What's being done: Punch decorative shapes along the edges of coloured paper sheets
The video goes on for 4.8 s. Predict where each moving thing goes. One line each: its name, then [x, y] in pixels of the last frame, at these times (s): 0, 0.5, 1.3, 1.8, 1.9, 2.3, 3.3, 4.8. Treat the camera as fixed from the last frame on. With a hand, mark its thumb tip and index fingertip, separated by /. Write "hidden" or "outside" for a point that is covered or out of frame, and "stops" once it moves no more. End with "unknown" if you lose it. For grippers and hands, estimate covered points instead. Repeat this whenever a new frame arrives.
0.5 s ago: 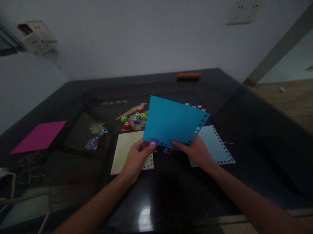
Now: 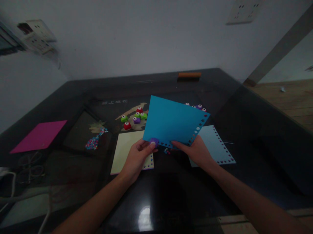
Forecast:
bright blue paper sheet: [174, 123] [174, 123] [174, 123] [174, 123] [174, 123] [174, 122] [189, 133] [205, 132]
purple craft punch: [154, 142] [154, 142] [154, 142] [154, 142] [154, 142] [153, 142] [162, 149] [164, 154]
left hand: [156, 142]/[157, 139] [157, 142]/[158, 138] [157, 142]/[158, 138] [156, 142]/[157, 138] [156, 143]/[157, 137] [155, 143]/[156, 139] [164, 150]/[166, 148] [162, 160]/[170, 147]
right hand: [172, 142]/[172, 133] [172, 141]/[173, 134] [172, 141]/[173, 131] [172, 141]/[173, 131] [172, 142]/[173, 130] [172, 141]/[173, 130] [183, 153]/[187, 142] [196, 150]/[195, 145]

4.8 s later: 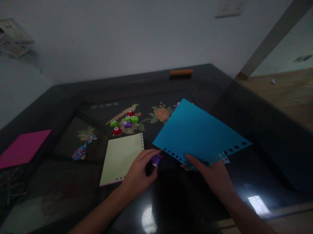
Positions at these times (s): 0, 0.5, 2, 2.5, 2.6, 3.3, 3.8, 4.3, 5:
bright blue paper sheet: [197, 135] [197, 135] [195, 132] [199, 132] [205, 136] [211, 141] [209, 142] [210, 141] [206, 144]
purple craft punch: [156, 160] [155, 161] [150, 154] [150, 152] [150, 151] [170, 118] [170, 108] [171, 107] [180, 106]
left hand: [154, 167]/[162, 152] [152, 166]/[163, 154] [148, 148]/[154, 148] [154, 156]/[154, 148] [154, 156]/[154, 147] [172, 123]/[173, 116] [171, 112]/[172, 108] [171, 111]/[172, 107] [182, 110]/[182, 104]
right hand: [187, 155]/[187, 149] [188, 156]/[187, 147] [191, 148]/[188, 152] [204, 145]/[202, 144] [211, 146]/[209, 146] [227, 144]/[219, 141] [226, 144]/[219, 143] [227, 143]/[219, 142] [224, 145]/[217, 145]

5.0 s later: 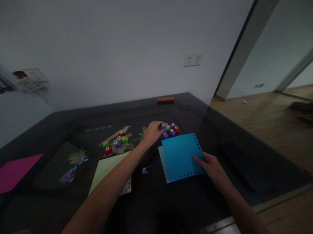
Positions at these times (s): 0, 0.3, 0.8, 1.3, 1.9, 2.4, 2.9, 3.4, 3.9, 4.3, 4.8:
purple craft punch: [162, 126] [170, 118] [175, 123] [182, 133] [179, 132] stops
left hand: [164, 129]/[164, 124] [171, 120]/[172, 116] [176, 126]/[179, 121] [182, 136]/[183, 132] [178, 125]/[180, 119] [162, 177]/[171, 171] [161, 181]/[167, 173] [161, 182]/[169, 169] stops
right hand: [193, 155]/[191, 156] [193, 155]/[190, 156] [191, 157]/[189, 159] [190, 158]/[189, 161] [192, 157]/[189, 158] [192, 155]/[194, 148] [187, 157]/[192, 146] [186, 158]/[189, 147] [186, 157]/[190, 146] [186, 158]/[189, 146] [193, 153]/[196, 144]

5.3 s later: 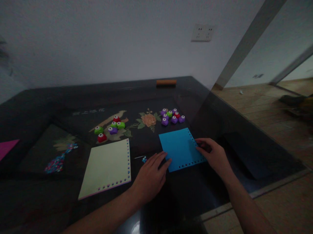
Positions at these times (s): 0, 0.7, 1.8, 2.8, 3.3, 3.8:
left hand: [161, 171]/[172, 161] [162, 171]/[172, 161] [161, 171]/[173, 160] [95, 152]/[101, 146] [106, 165]/[105, 144] [106, 165]/[103, 145]
right hand: [198, 146]/[195, 141] [198, 146]/[195, 141] [199, 144]/[197, 140] [139, 141]/[136, 136] [125, 155]/[124, 138] [126, 153]/[124, 141]

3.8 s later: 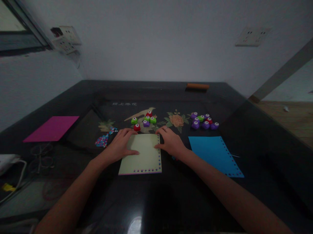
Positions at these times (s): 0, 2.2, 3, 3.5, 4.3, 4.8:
pale yellow paper sheet: [142, 153] [149, 136] [117, 115] [120, 115] [140, 125] [154, 131]
green craft punch: [153, 120] [153, 120] [153, 120] [153, 120] [174, 150] [184, 154]
right hand: [156, 146]/[156, 135] [165, 123]/[167, 130] [155, 123]/[155, 118] [152, 123]/[153, 119] [169, 157]/[169, 146] [183, 156]/[178, 148]

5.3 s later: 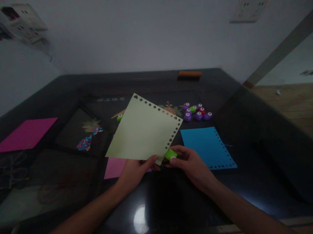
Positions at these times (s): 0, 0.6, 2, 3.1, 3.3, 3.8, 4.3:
pale yellow paper sheet: [144, 131] [143, 133] [146, 139] stops
left hand: [157, 157]/[157, 163] [157, 158]/[158, 169] [159, 160]/[158, 176] stops
right hand: [168, 162]/[167, 151] [167, 164]/[167, 151] [164, 166]/[164, 155] stops

